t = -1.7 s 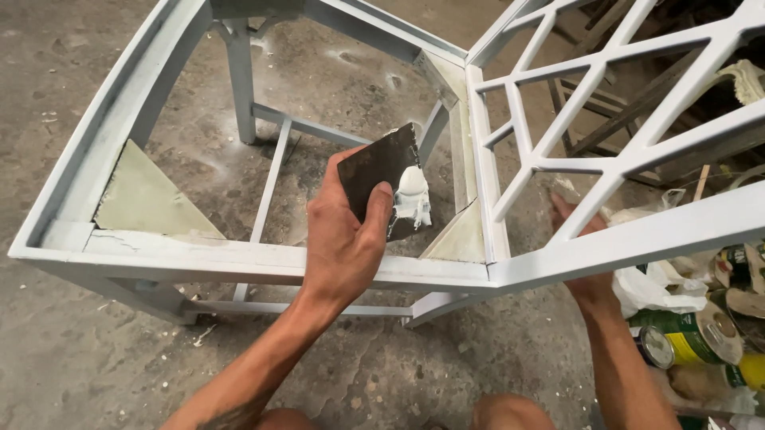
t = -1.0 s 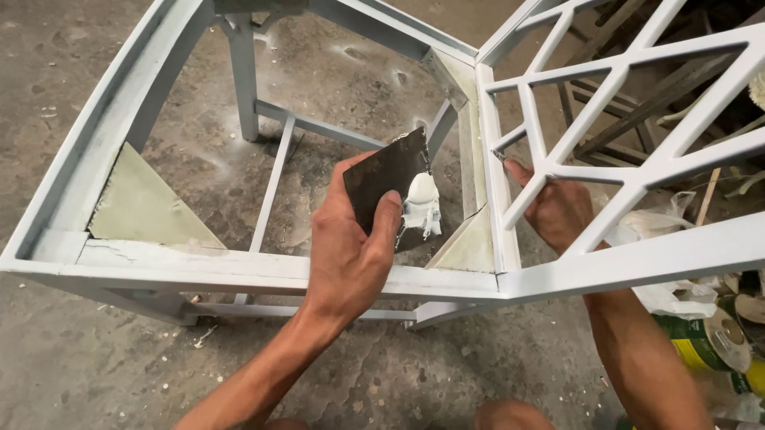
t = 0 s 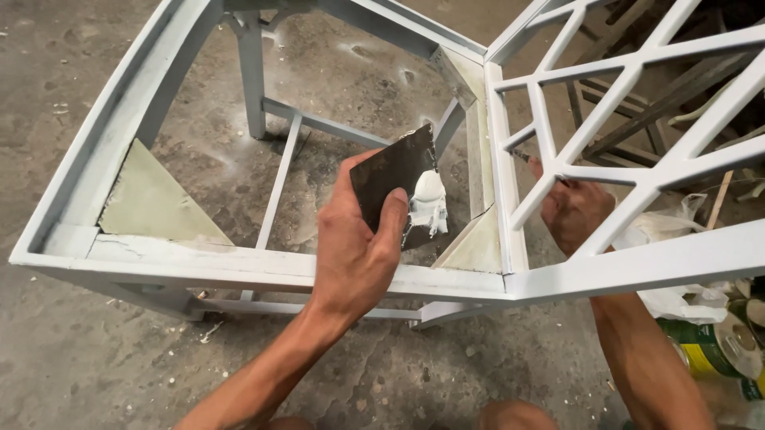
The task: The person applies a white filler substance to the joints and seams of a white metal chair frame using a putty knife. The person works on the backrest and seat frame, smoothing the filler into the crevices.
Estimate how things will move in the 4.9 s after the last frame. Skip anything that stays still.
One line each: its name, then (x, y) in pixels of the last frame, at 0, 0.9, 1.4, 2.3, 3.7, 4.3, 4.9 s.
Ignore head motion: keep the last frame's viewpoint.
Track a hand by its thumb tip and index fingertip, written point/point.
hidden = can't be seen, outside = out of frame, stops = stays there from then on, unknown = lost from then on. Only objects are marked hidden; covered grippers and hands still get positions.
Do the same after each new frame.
dark square scraper plate with white filler: (399, 186) (398, 185) (448, 231) (386, 190) (371, 190) stops
small narrow putty knife: (525, 158) (582, 201) (571, 334) (560, 348) (535, 238) (539, 237) (609, 306)
left hand: (399, 192)/(392, 164) (396, 190)/(388, 163) (438, 236)/(425, 194) (384, 198)/(372, 175) (366, 189)/(359, 185) stops
right hand: (554, 186)/(530, 163) (584, 231)/(587, 205) (588, 357)/(567, 327) (580, 381)/(569, 352) (564, 277)/(545, 245) (563, 272)/(549, 244) (616, 297)/(621, 306)

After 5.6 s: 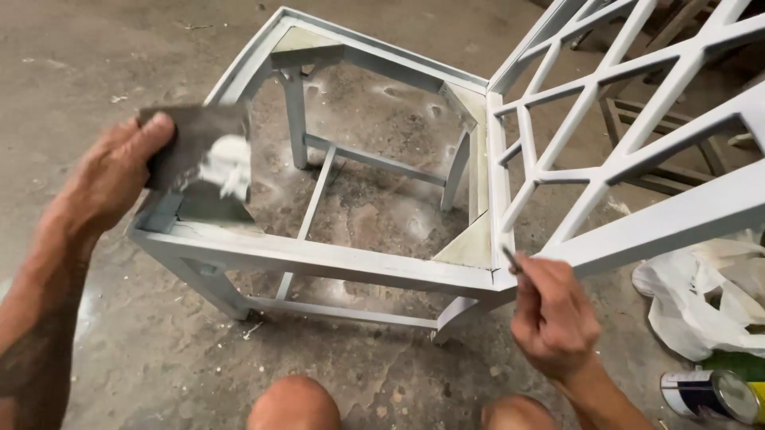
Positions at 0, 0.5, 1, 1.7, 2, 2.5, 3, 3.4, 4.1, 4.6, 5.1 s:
dark square scraper plate with white filler: (200, 149) (217, 212) (385, 290) (371, 194) (370, 193) (368, 192) (369, 191) (371, 191) (367, 185) stops
small narrow putty knife: (512, 258) (543, 231) (698, 198) (607, 219) (594, 210) (596, 216) (590, 208) (597, 214) (595, 213) (593, 204) (594, 205)
white lattice-back chair frame: (466, 182) (471, 181) (525, 180) (523, 181) (521, 173) (520, 174) (524, 172) (526, 171) stops
left hand: (164, 113)/(183, 147) (188, 180)/(210, 213) (354, 244)/(352, 286) (348, 172)/(343, 185) (349, 175)/(340, 190) (348, 176)/(339, 193) (349, 177)/(343, 188) (351, 179)/(343, 191) (349, 174)/(343, 189) (351, 173)/(343, 185) (350, 172)/(345, 181)
right hand: (522, 283)/(524, 267) (548, 251)/(557, 234) (690, 215)/(699, 201) (611, 242)/(605, 225) (599, 235)/(592, 220) (597, 231)/(596, 233) (586, 227)/(588, 224) (600, 230)/(603, 231) (596, 230)/(597, 223) (593, 221)/(596, 220) (600, 228)/(599, 219)

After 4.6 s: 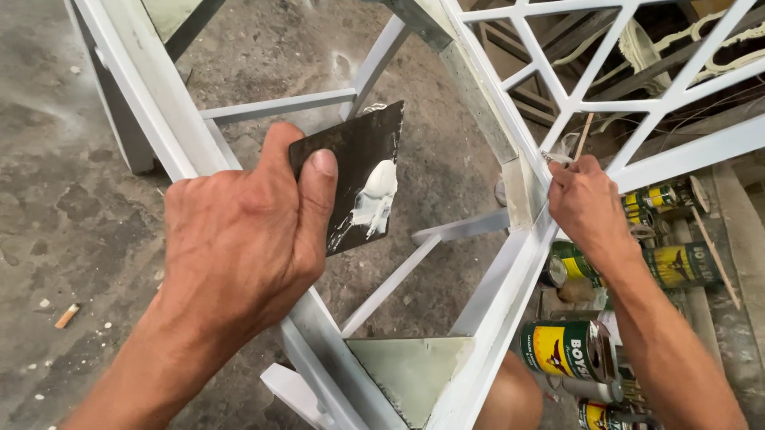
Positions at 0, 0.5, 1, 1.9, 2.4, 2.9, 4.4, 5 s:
dark square scraper plate with white filler: (354, 177) (353, 174) (350, 172) (349, 169) (343, 170) (339, 169) (337, 170) (335, 176)
small narrow putty knife: (550, 159) (549, 159) (557, 170) (564, 171) (566, 181) (584, 157) (571, 127) (567, 165)
white lattice-back chair frame: (473, 115) (462, 114) (466, 114) (465, 112) (476, 111) (476, 112) (501, 101) (524, 93)
left hand: (323, 157)/(294, 171) (323, 157)/(297, 164) (320, 155)/(295, 166) (317, 153)/(290, 161) (314, 155)/(288, 169) (311, 151)/(288, 161) (307, 152)/(281, 159) (304, 159)/(274, 175)
right hand: (553, 179)/(548, 174) (557, 185)/(550, 173) (562, 188)/(554, 172) (575, 189)/(569, 178) (574, 193)/(568, 184) (612, 165)/(598, 160) (561, 149)/(561, 133) (573, 163)/(563, 153)

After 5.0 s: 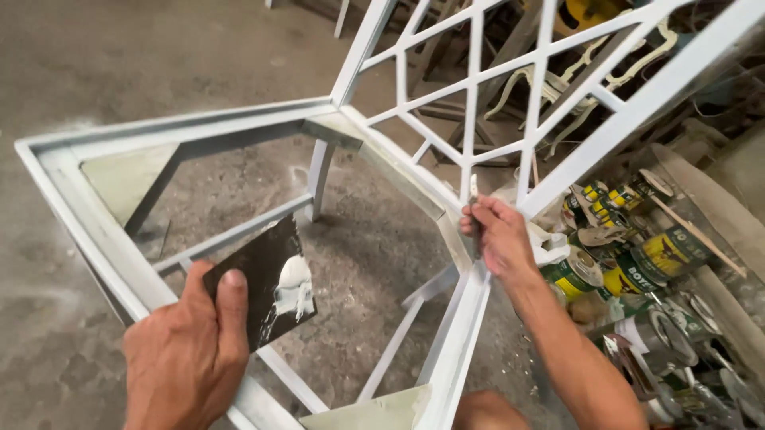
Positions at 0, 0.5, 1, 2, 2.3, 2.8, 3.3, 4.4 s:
dark square scraper plate with white filler: (265, 281) (263, 282) (265, 279) (257, 282) (260, 282) (255, 282) stops
small narrow putty knife: (475, 209) (450, 196) (449, 181) (484, 232) (516, 203) (607, 186) (606, 175) (596, 173)
white lattice-back chair frame: (388, 179) (405, 173) (407, 171) (407, 170) (413, 172) (418, 178) stops
left hand: (233, 276)/(219, 294) (226, 275)/(213, 287) (227, 273)/(212, 288) (221, 271)/(207, 286) (223, 268)/(210, 283) (215, 267)/(194, 266) (207, 273)/(196, 275) (215, 273)/(206, 294)
right hand: (478, 207)/(469, 201) (460, 188)/(457, 186) (459, 174)/(457, 176) (482, 214)/(483, 219) (513, 213)/(512, 210) (601, 202)/(594, 190) (598, 186)/(612, 168) (586, 200)/(592, 172)

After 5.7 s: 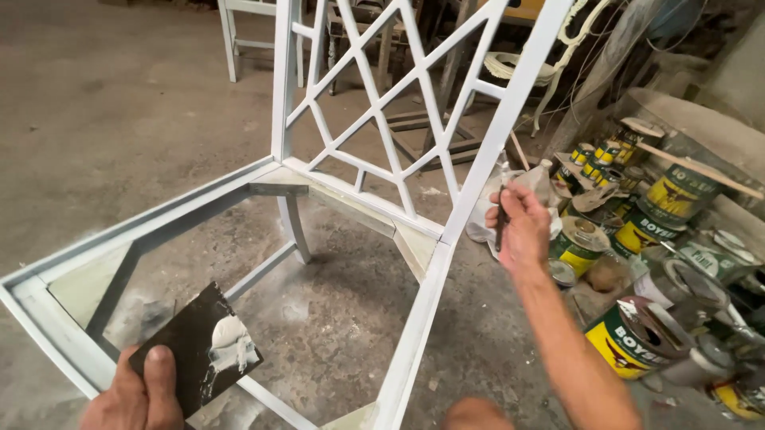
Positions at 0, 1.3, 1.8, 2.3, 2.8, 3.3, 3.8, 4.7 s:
dark square scraper plate with white filler: (201, 346) hidden hidden hidden (181, 344) (199, 366) (93, 342) hidden
small narrow putty knife: (501, 215) (512, 197) (487, 230) (427, 294) (431, 297) (465, 210) (535, 176) (498, 18)
right hand: (507, 195)/(504, 184) (514, 199)/(511, 195) (479, 241)/(474, 223) (423, 291)/(412, 281) (426, 291)/(412, 287) (474, 216)/(456, 209) (540, 160)/(523, 156) (500, 46)/(504, 19)

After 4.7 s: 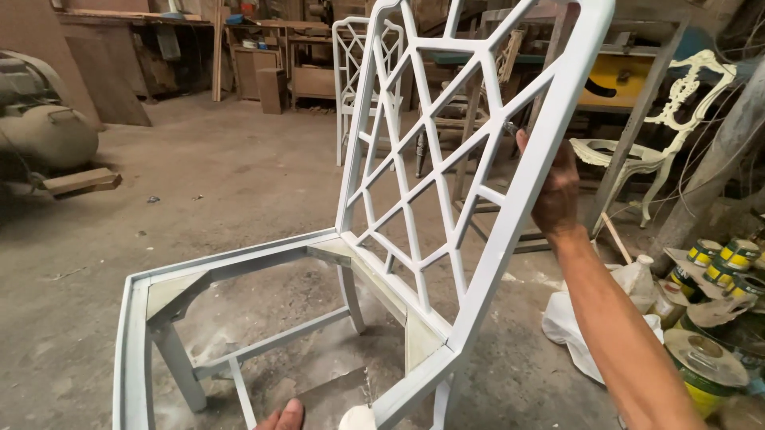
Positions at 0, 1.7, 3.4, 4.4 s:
dark square scraper plate with white filler: hidden (334, 377) (377, 374) (380, 393)
small narrow putty knife: (513, 129) hidden (586, 226) (517, 126)
right hand: (518, 151)/(519, 130) (586, 228)/(585, 220) (581, 248)/(582, 228) (524, 146)/(527, 129)

